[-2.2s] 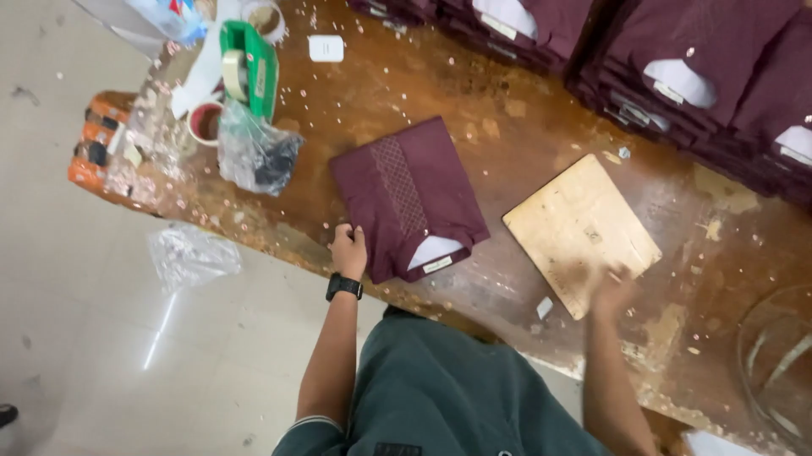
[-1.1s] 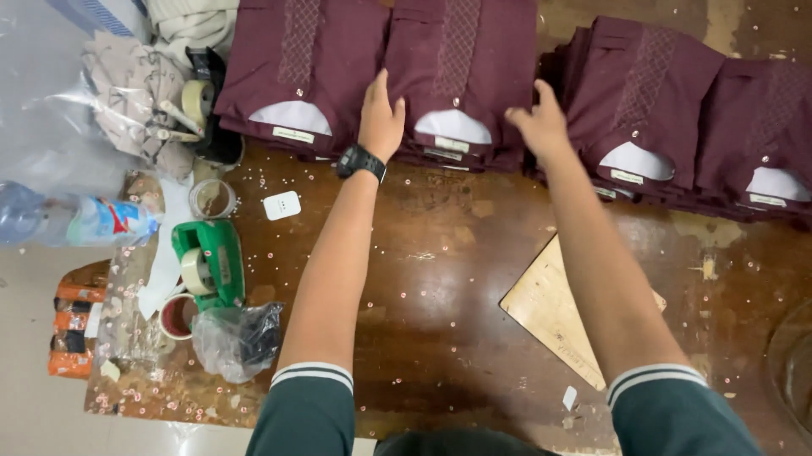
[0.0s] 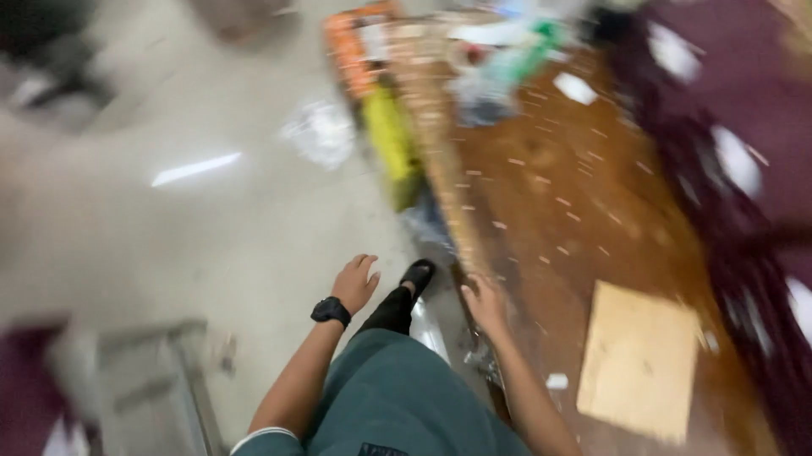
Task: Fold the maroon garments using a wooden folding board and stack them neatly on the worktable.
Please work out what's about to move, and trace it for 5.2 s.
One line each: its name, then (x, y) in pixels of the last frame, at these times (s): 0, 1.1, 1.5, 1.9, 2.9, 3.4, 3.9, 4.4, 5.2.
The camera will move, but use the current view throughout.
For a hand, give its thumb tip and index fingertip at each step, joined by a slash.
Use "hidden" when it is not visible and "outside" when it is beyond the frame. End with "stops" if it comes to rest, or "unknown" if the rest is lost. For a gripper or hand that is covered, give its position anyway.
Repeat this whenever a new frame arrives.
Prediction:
wooden folding board: (639, 361) (639, 361) (639, 361) (639, 361) (639, 361) (639, 361) (639, 361) (689, 409) outside
maroon shirt: (28, 386) outside outside (34, 360) (550, 447) (702, 283) (628, 237) (619, 271) (614, 282)
left hand: (379, 274)/(377, 258) outside outside outside (519, 314)/(520, 318) (498, 197)/(498, 195) (578, 161)/(584, 146) (611, 189)/(620, 169) (618, 257)/(629, 251)
right hand: (463, 285)/(469, 275) (47, 328)/(74, 317) (73, 314)/(84, 308) (308, 286)/(306, 266) outside (722, 164)/(749, 147) (658, 322)/(682, 331) (712, 403)/(731, 408) outside

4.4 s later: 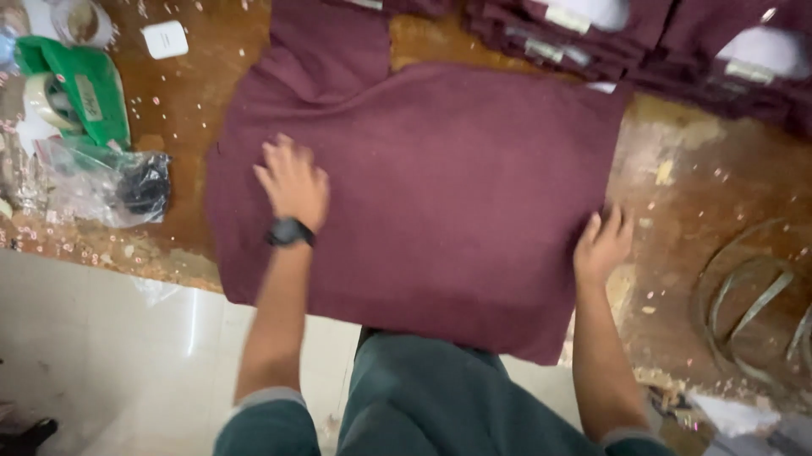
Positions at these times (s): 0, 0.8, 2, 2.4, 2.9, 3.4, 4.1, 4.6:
wooden folding board: (597, 223) (699, 235) (272, 185) (210, 177) stops
maroon shirt: (425, 203) (433, 214) (434, 201) (434, 201) (407, 239) (432, 177) (425, 166) (417, 170)
left hand: (326, 171)/(307, 145) (396, 237)/(396, 219) (180, 238)/(175, 221) (249, 293)/(244, 276) (212, 337)/(212, 326) (250, 173)/(238, 156) (285, 134)/(285, 125) (254, 77)/(232, 88)
right hand: (596, 212)/(612, 199) (687, 333)/(727, 294) (373, 265)/(378, 247) (531, 364)/(534, 364) (511, 363)/(509, 350) (503, 263)/(526, 256) (559, 177)/(578, 162) (566, 135)/(568, 122)

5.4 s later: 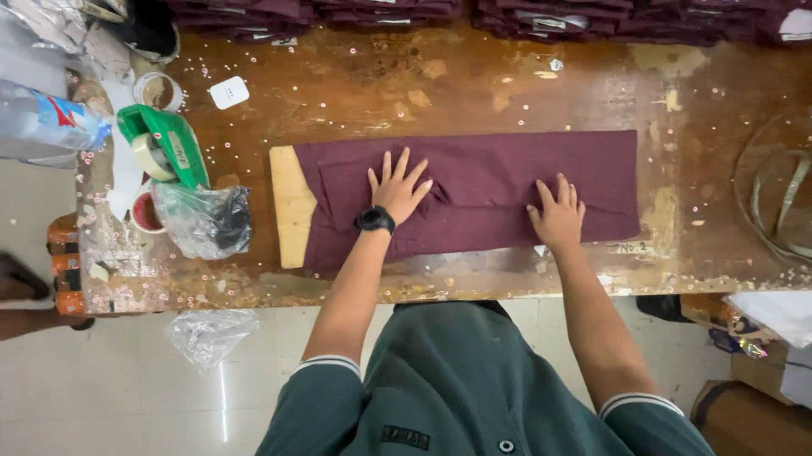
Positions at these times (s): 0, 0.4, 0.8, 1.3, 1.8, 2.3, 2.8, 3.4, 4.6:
wooden folding board: (292, 206) (292, 206) (292, 206) (292, 206) (292, 206) (292, 206) (292, 206) (401, 214) (569, 195)
maroon shirt: (467, 196) (480, 192) (469, 185) (445, 188) (431, 200) (385, 198) (346, 205) (362, 193) (370, 194)
left hand: (429, 185)/(425, 164) (446, 211)/(437, 191) (570, 220)/(561, 210) (594, 227)/(579, 227) (516, 246)/(491, 239) (460, 233)/(461, 233) (319, 258)/(320, 261) (339, 291)/(339, 285) (389, 262)/(384, 264)
right hand: (532, 209)/(541, 185) (548, 184)/(548, 162) (648, 138)/(658, 119) (581, 124)/(581, 107) (570, 190)/(547, 184) (447, 183)/(451, 173) (297, 176)/(284, 163) (405, 147)/(399, 132) (633, 184)/(637, 184)

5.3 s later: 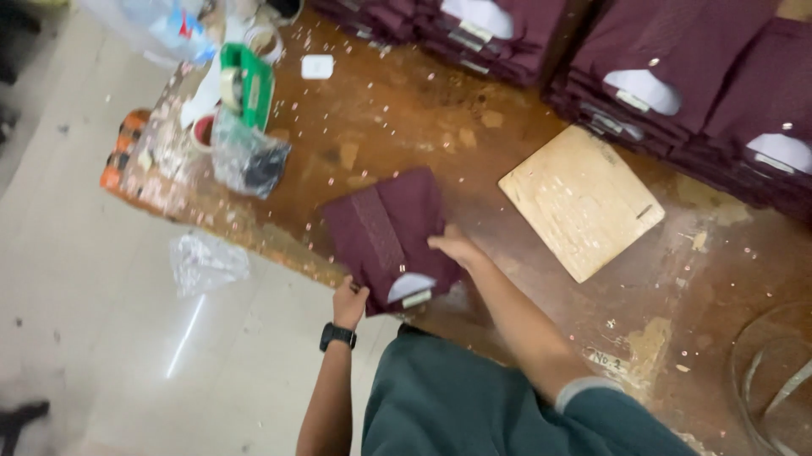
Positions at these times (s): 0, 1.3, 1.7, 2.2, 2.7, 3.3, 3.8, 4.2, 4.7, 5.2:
maroon shirt: (391, 238) (693, 34) stops
maroon shirt: hidden hidden hidden outside outside outside outside (448, 408) (629, 303) (471, 163)
left hand: (367, 288)/(357, 278) (419, 310)/(410, 292) (436, 333)/(435, 311) outside outside outside outside (366, 435)/(373, 430) (413, 291)/(413, 290) (345, 189)/(340, 170)
right hand: (427, 242)/(432, 226) (491, 289)/(489, 280) (467, 311)/(464, 294) (373, 441)/(363, 427) outside outside (481, 401)/(482, 387) (589, 434)/(588, 422) (755, 166)/(750, 159) (473, 177)/(480, 152)

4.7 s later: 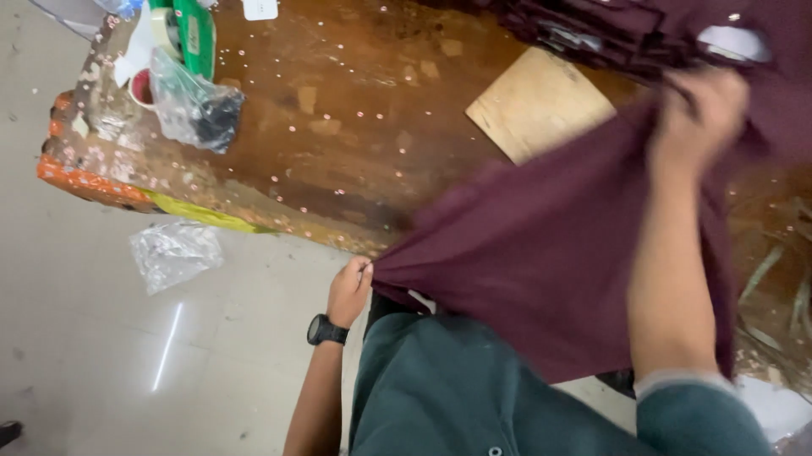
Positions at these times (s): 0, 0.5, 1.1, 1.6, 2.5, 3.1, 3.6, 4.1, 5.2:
wooden folding board: (538, 104) (538, 104) (538, 104) (538, 104) (646, 140) (630, 137) (738, 231) (395, 156) (326, 132)
maroon shirt: (571, 247) (411, 134) (446, 138) (460, 137) (453, 139) (438, 144) (441, 148) (441, 148) (437, 168)
left hand: (369, 271)/(370, 270) (285, 176)/(278, 157) (357, 100)/(349, 76) (473, 151)/(472, 130) (508, 153)/(508, 127) (455, 187)/(466, 168) (439, 185)/(449, 168) (260, 180)/(257, 167) (282, 241)/(280, 225)
right hand: (668, 96)/(662, 88) (416, 148)/(419, 122) (566, 202)/(586, 189) (585, 228)/(598, 209) (715, 198)/(721, 195) (612, 196)/(621, 207) (761, 308)/(773, 312) (453, 181)/(459, 175) (472, 292)/(457, 288)

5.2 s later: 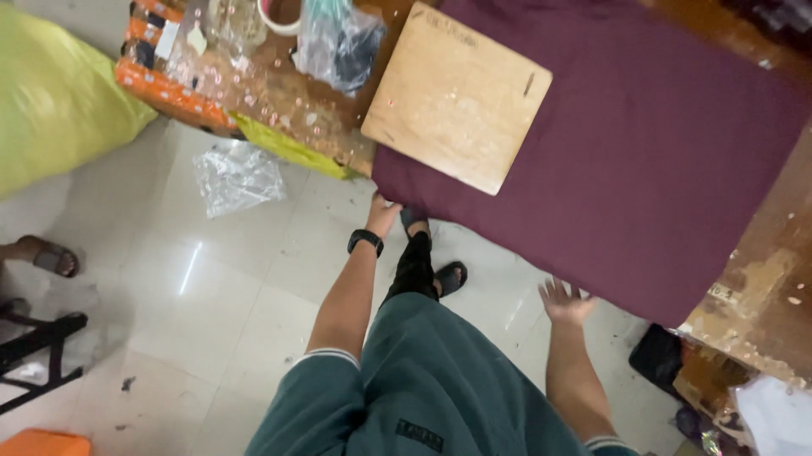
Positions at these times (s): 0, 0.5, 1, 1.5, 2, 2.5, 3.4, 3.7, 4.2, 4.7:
maroon shirt: (596, 152) (588, 188) (611, 133) (600, 133) (632, 122) (608, 154) (573, 168) (576, 172) (547, 154) (527, 143)
left hand: (401, 202)/(398, 184) (398, 200)/(388, 180) (481, 131)/(485, 106) (514, 162)/(524, 138) outside (484, 43)/(468, 51) (528, 167)/(528, 145) (553, 166)/(554, 138) (681, 273)/(687, 246) (653, 253)/(638, 235)
right hand: (599, 292)/(574, 281) (683, 340)/(689, 328) (600, 237)/(625, 227) (642, 212)/(659, 195) (779, 114)/(802, 92) (766, 193)/(777, 177) (616, 237)/(637, 219) (656, 186)/(678, 163) (792, 202)/outside (718, 136)/(720, 125)

